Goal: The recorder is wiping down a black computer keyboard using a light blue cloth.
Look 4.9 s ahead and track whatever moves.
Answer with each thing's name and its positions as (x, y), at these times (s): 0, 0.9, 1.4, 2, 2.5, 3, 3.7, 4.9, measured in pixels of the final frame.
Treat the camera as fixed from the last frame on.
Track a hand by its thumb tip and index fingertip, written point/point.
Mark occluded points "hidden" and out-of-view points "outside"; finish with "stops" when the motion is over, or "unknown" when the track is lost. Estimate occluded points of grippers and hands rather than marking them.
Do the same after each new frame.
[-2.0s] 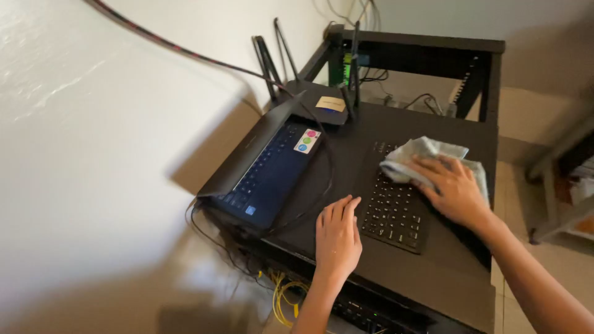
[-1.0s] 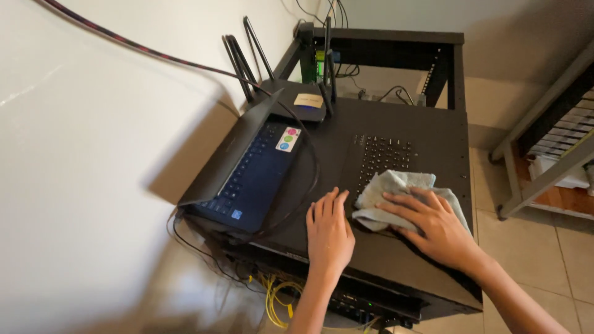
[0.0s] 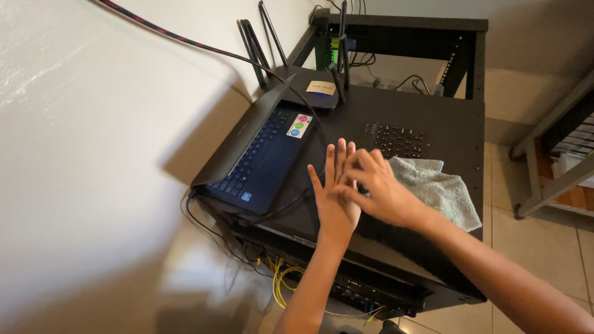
light blue cloth: (433, 190) (415, 187) (430, 149) (416, 141) (423, 141) (418, 153) (434, 136) (453, 131)
left hand: (355, 177)/(349, 144) (355, 184)/(348, 154) (355, 184)/(352, 168) (357, 183)/(356, 168) (356, 192)/(353, 170) (365, 193)/(363, 170) (372, 191)/(366, 165) (373, 189)/(369, 165)
right hand: (343, 195)/(344, 185) (384, 203)/(378, 174) (410, 167)/(404, 142) (400, 159)/(392, 137) (408, 162)/(394, 142) (407, 180)/(386, 164) (417, 160)/(401, 146) (431, 153)/(423, 131)

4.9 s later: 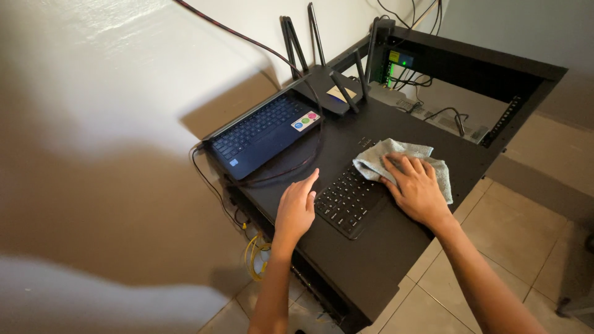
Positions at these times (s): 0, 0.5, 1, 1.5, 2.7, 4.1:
light blue cloth: (402, 165) (378, 202) (386, 182) (405, 171) (373, 153) (391, 190)
left hand: (314, 193)/(316, 170) (316, 195)/(319, 172) (313, 191)/(314, 174) (311, 193)/(315, 174) (296, 193)/(296, 165) (288, 195)/(297, 181)
right hand: (383, 181)/(385, 158) (363, 234)/(349, 208) (374, 208)/(360, 182) (388, 189)/(382, 165) (362, 174)/(353, 152) (372, 206)/(370, 179)

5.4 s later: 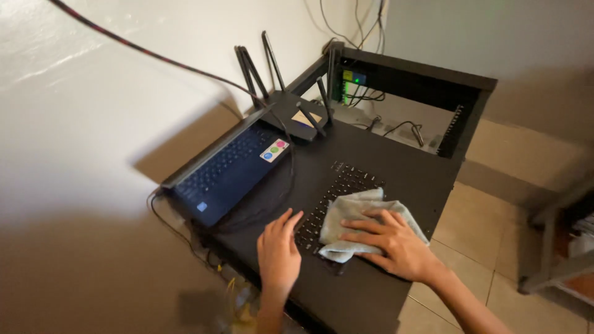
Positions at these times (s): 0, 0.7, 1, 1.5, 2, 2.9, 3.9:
light blue cloth: (365, 221) (349, 234) (378, 181) (348, 202) (326, 199) (378, 199) (348, 222)
left hand: (292, 234)/(298, 213) (300, 232)/(305, 212) (302, 231)/(303, 208) (301, 232)/(298, 205) (293, 233)/(283, 203) (284, 234)/(285, 211) (288, 229)/(289, 208)
right hand: (361, 257)/(342, 234) (352, 266)/(330, 244) (368, 207)/(354, 190) (347, 229)/(325, 215) (317, 228)/(299, 207) (358, 216)/(349, 191) (346, 253)/(321, 229)

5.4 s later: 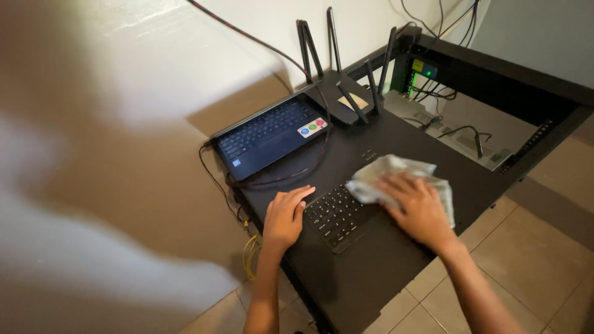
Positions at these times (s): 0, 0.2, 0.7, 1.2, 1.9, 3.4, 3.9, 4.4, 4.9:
light blue cloth: (401, 183) (397, 182) (407, 181) (382, 194) (396, 185) (401, 180) (405, 180) (373, 193) (343, 198)
left hand: (303, 204)/(311, 188) (303, 204)/(312, 188) (302, 203)/(312, 187) (300, 203)/(310, 187) (301, 202)/(310, 187) (298, 203)/(310, 186) (298, 202)/(310, 185) (299, 203)/(310, 186) (298, 202)/(300, 175)
right hand: (384, 211)/(371, 184) (378, 200)/(376, 176) (386, 205)/(377, 181) (369, 223)/(353, 203) (383, 210)/(371, 189) (384, 202)/(375, 177) (385, 202)/(375, 181) (361, 219)/(345, 199) (335, 223)/(322, 201)

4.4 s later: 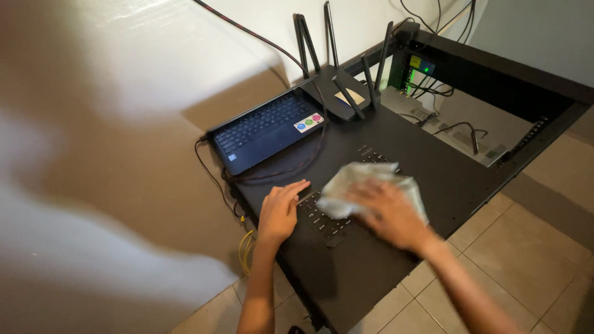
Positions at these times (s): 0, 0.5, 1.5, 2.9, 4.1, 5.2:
light blue cloth: (370, 190) (340, 195) (403, 180) (387, 186) (407, 168) (352, 205)
left hand: (296, 200)/(307, 183) (295, 199)/(297, 171) (296, 199)/(300, 177) stops
right hand: (358, 217)/(342, 196) (332, 220)/(319, 198) (386, 203)/(377, 179) (372, 210)/(363, 187) (387, 187)/(381, 164) (341, 238)/(324, 212)

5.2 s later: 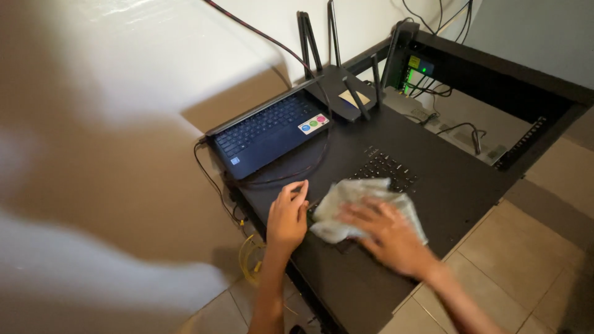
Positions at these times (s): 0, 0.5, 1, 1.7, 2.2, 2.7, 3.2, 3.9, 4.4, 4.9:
light blue cloth: (365, 208) (359, 195) (368, 160) (377, 192) (398, 191) (357, 225) (338, 222) (343, 195) (344, 170) (349, 174)
left hand: (305, 203)/(307, 182) (300, 203)/(302, 180) (290, 205)/(295, 178) (286, 201)/(291, 178) (290, 198)/(300, 180) (289, 198)/(299, 178) (288, 197)/(295, 168) (286, 199)/(297, 177) stops
right hand: (355, 241)/(337, 215) (349, 222)/(334, 192) (354, 182)/(346, 153) (355, 214)/(355, 184) (369, 202)/(381, 181) (334, 249)/(336, 218) (314, 249)/(309, 210) (331, 217)/(318, 187) (333, 184)/(327, 157) (341, 186)/(332, 163)

